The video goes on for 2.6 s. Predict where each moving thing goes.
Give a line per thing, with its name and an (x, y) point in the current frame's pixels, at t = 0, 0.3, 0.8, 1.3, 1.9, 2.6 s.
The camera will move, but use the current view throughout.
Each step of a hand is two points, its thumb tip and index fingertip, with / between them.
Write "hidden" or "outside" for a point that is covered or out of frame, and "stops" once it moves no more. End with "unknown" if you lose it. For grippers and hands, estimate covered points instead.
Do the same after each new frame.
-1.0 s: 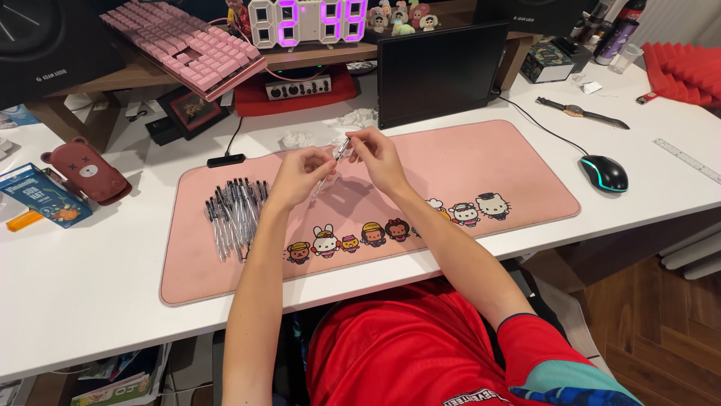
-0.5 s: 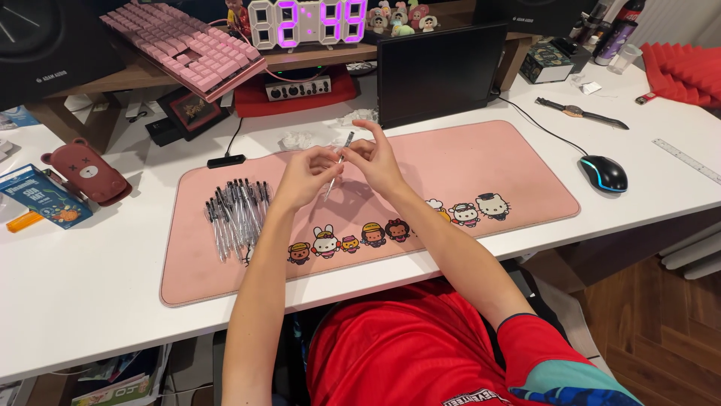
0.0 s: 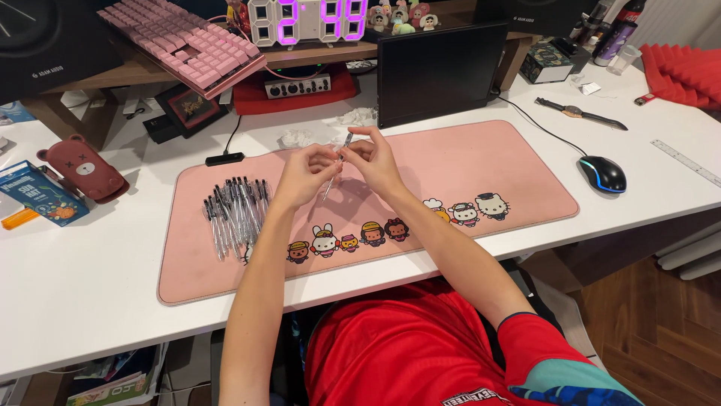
clear pen with black cap: (338, 164) (340, 158) (333, 131) (323, 159) (337, 127) (311, 167)
left hand: (341, 168)/(338, 155) (344, 167)/(341, 156) (289, 124)/(322, 132) (319, 141)/(327, 140) (287, 125)/(316, 132) (313, 143)/(312, 139)
right hand: (340, 151)/(349, 130) (344, 148)/(356, 119) (364, 126)/(368, 123) (353, 131)/(339, 132) (367, 124)/(361, 126) (314, 214)/(308, 206)

